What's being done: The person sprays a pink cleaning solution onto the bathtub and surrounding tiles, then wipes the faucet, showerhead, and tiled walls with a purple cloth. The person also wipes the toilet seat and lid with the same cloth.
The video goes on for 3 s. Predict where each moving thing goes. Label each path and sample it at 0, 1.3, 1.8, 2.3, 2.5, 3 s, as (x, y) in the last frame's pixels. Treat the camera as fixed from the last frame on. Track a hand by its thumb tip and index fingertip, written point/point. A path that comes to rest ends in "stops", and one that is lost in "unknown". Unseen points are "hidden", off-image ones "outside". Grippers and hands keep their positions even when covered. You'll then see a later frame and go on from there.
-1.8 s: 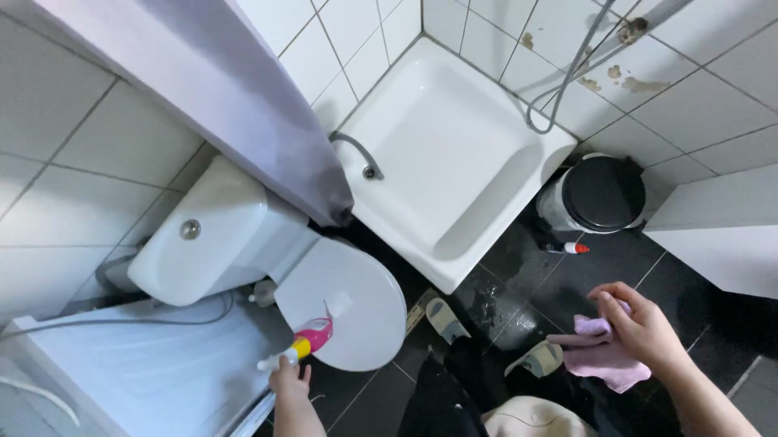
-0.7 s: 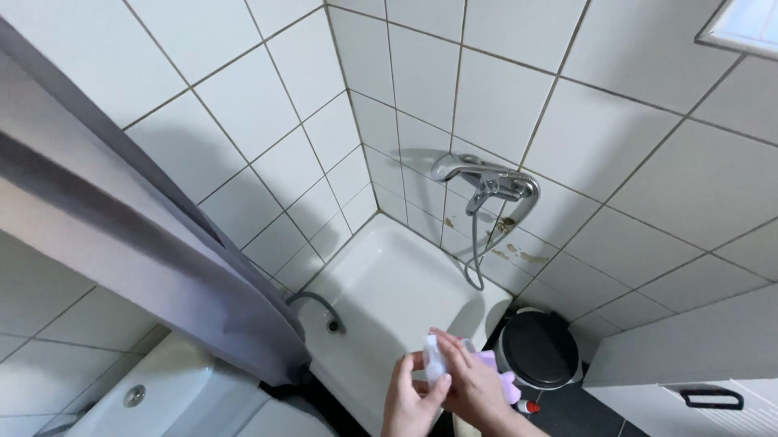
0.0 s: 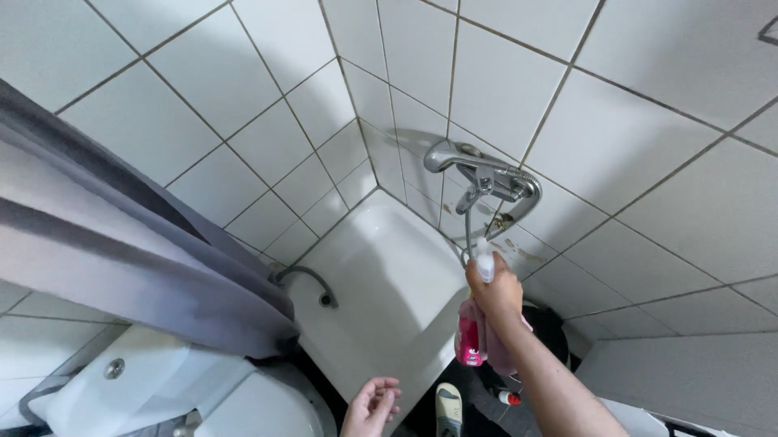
pink spray bottle: (473, 322) (448, 243) (426, 259) (441, 329) (445, 346) (466, 368)
purple cloth: (501, 346) hidden hidden (265, 391) (247, 411) (234, 425)
right hand: (473, 263)/(481, 268) (466, 187)/(482, 181) (438, 188)/(451, 193) (430, 262)/(440, 267) (429, 277)/(448, 272) (460, 300)/(473, 306)

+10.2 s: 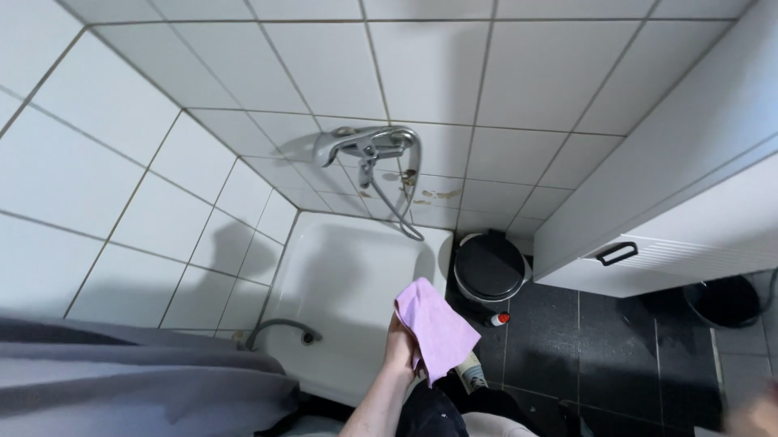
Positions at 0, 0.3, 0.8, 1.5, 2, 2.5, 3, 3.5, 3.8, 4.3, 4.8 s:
purple cloth: (435, 329) (426, 320) (396, 307) (378, 210) (354, 182) (374, 185) (401, 156) (392, 201) (384, 206) (373, 208) (369, 159)
left hand: (408, 315)/(413, 317) (416, 315)/(415, 295) (362, 360)/(369, 349) (346, 370)/(354, 362) (344, 347)/(352, 341) (327, 372)/(334, 362) (332, 382)/(340, 374) (335, 372)/(343, 364) (338, 388)/(345, 380) (335, 389)/(343, 380) (324, 399)/(333, 390)
right hand: (708, 369)/(702, 346) (431, 352)/(424, 298) (395, 293)/(395, 273) (384, 186)/(376, 173) (362, 203)/(342, 187) (394, 210)/(370, 197) (392, 172)/(386, 163) (398, 183)/(400, 174) (400, 190)/(394, 188) (381, 197)/(375, 186) (360, 186)/(357, 166)

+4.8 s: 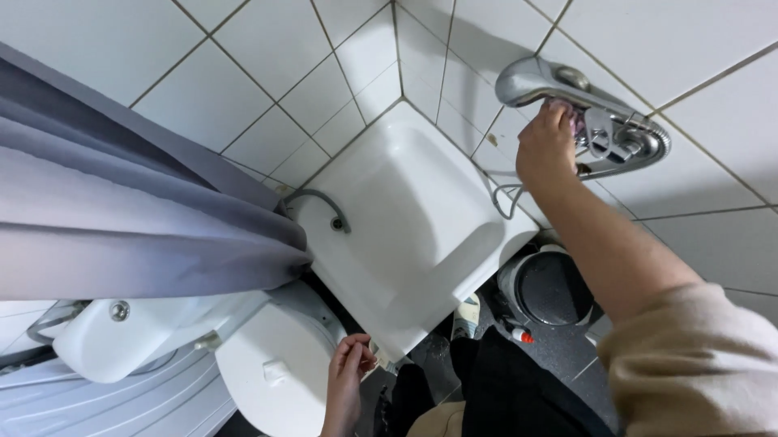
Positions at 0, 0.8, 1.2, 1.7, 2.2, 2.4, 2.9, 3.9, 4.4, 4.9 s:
purple cloth: (569, 119) (568, 135) (551, 155) (576, 145) (568, 121) (621, 128) (619, 126) (561, 136) (592, 161) (548, 186)
left hand: (357, 341)/(369, 337) (352, 349)/(365, 346) (355, 337)/(365, 334) (361, 323)/(371, 319) (364, 327)/(372, 324) (373, 325)/(382, 322) (372, 326)/(381, 322) (363, 324)/(372, 321) (372, 319)/(382, 317) (379, 319)/(387, 316)
right hand: (530, 145)/(544, 115) (545, 170)/(541, 137) (528, 184)/(526, 157) (533, 166)/(539, 139) (547, 129)/(553, 123) (585, 139)/(568, 126) (568, 125)/(560, 116) (547, 180)/(526, 160) (602, 161)/(616, 136) (567, 178)/(567, 159)

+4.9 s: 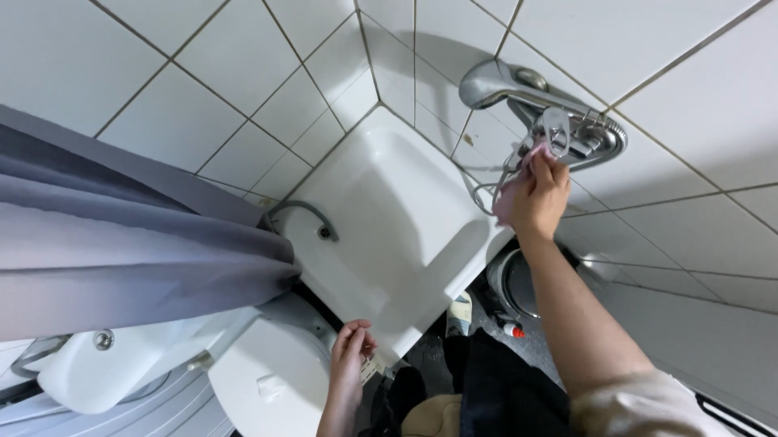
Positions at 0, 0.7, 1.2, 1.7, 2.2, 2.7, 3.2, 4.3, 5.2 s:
purple cloth: (517, 188) (508, 194) (506, 190) (421, 251) (417, 287) (400, 301) (388, 307) (396, 281) (385, 286)
chrome handheld showerhead: (511, 87) (511, 87) (511, 87) (511, 87) (511, 87) (507, 88) (502, 88) (358, 192) (340, 220)
left hand: (361, 330)/(370, 327) (364, 330)/(375, 327) (352, 332)/(364, 329) (365, 316)/(376, 308) (400, 287)/(398, 273) (389, 290)/(387, 283) (376, 300)/(371, 290) (346, 253)/(380, 234) (380, 284)/(370, 280)
right hand: (534, 179)/(532, 161) (504, 193)/(502, 137) (514, 172)/(514, 131) (421, 231)/(418, 234) (421, 264)/(409, 265) (605, 139)/(600, 117) (594, 97)/(599, 90) (447, 254)/(447, 242) (393, 288)/(393, 281)

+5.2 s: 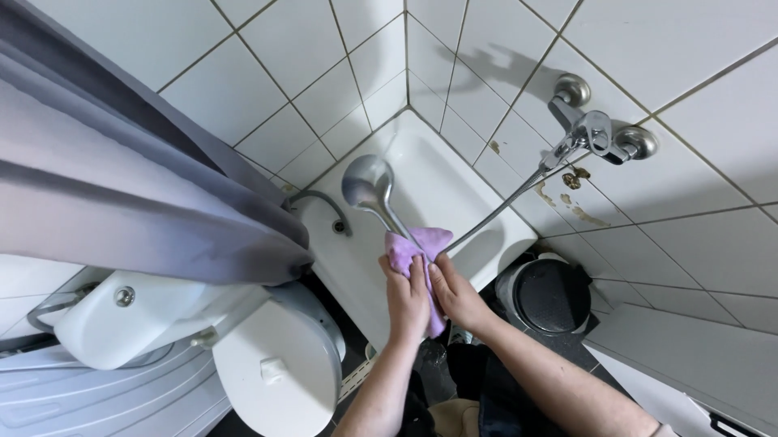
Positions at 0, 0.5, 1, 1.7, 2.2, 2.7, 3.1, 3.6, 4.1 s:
purple cloth: (419, 261) (402, 253) (367, 232) (371, 246) (364, 244) (349, 230) (416, 255) (458, 298) (468, 283)
chrome handheld showerhead: (377, 198) (368, 203) (373, 239) (377, 241) (369, 246) (370, 240) (375, 205) (411, 198) (425, 203)
left hand: (416, 258)/(404, 255) (424, 271)/(395, 231) (376, 213)/(370, 198) (382, 235)/(368, 212) (380, 256)/(390, 250) (331, 214)/(343, 199) (389, 223)/(392, 221) (451, 273)/(441, 261) (455, 239)/(468, 241)
right hand: (426, 265)/(423, 261) (419, 282)/(416, 277) (425, 305)/(420, 293) (427, 305)/(427, 283) (429, 308)/(429, 284) (433, 308)/(433, 285) (434, 296)/(446, 299) (471, 271)/(465, 258) (474, 285)/(475, 272)

